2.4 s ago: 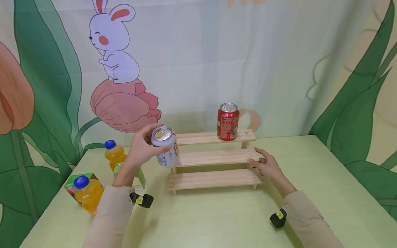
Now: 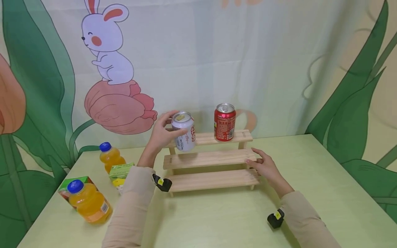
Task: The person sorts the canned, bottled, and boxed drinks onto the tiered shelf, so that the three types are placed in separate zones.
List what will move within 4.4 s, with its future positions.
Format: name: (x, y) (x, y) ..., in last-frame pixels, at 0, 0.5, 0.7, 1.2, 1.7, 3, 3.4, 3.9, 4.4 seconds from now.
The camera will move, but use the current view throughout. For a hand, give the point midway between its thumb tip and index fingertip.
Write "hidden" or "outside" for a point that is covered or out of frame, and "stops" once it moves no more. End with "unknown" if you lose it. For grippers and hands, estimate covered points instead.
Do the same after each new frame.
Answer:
white drink can with red lettering: (184, 132) (186, 129) (187, 128) (189, 127) (192, 125) stops
left hand: (184, 121) (185, 120) (184, 120) (186, 120) (187, 117) (183, 126) (177, 131) (170, 137) (163, 143)

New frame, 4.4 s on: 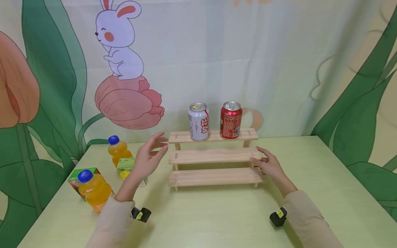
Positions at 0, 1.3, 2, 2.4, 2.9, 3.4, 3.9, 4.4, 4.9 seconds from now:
light green and yellow pear juice box: (127, 169) (127, 169) (127, 169) (127, 169) (127, 169) (135, 172) (136, 171) (136, 170) (138, 167)
left hand: (169, 138) (144, 148) (133, 153) (132, 155) (134, 158) (135, 158) (135, 160) (136, 159) (138, 155)

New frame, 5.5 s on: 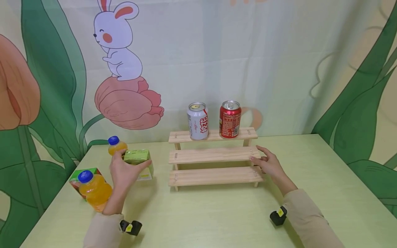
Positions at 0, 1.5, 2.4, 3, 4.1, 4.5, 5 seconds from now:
light green and yellow pear juice box: (140, 165) (154, 154) (161, 154) (165, 153) (181, 149) (188, 148) (197, 147)
left hand: (142, 153) (156, 143) (160, 142) (164, 143) (179, 139) (187, 138) (195, 137)

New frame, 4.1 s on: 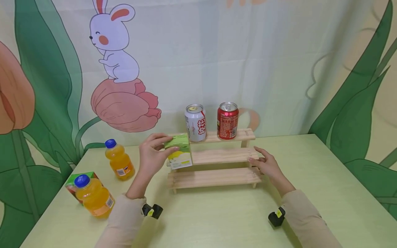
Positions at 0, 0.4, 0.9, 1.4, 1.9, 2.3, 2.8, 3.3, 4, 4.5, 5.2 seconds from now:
light green and yellow pear juice box: (179, 151) (186, 149) (195, 148) (204, 147) (212, 147) (217, 146) (222, 145) (230, 145) (233, 144) stops
left hand: (177, 141) (184, 140) (192, 139) (201, 138) (210, 137) (214, 137) (220, 136) (227, 136) (230, 135) stops

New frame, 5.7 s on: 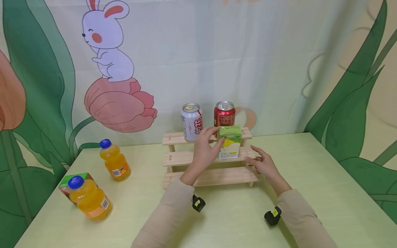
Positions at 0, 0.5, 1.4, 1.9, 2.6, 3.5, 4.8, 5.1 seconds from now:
left hand: (221, 132) (213, 137) (203, 147) (196, 152) (187, 157) (171, 162) (147, 165) (140, 163)

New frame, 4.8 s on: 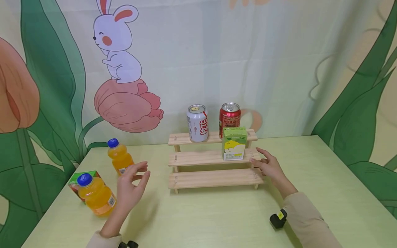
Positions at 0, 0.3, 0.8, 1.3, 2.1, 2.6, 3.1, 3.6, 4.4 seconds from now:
green juice box with red fruit picture: (78, 183) (78, 183) (78, 183) (78, 183) (78, 183) (78, 183) (78, 183) (78, 182) (79, 175)
left hand: (153, 164) (146, 162) (132, 159) (116, 152) (93, 146) (80, 157) (84, 171) (91, 172) (86, 169)

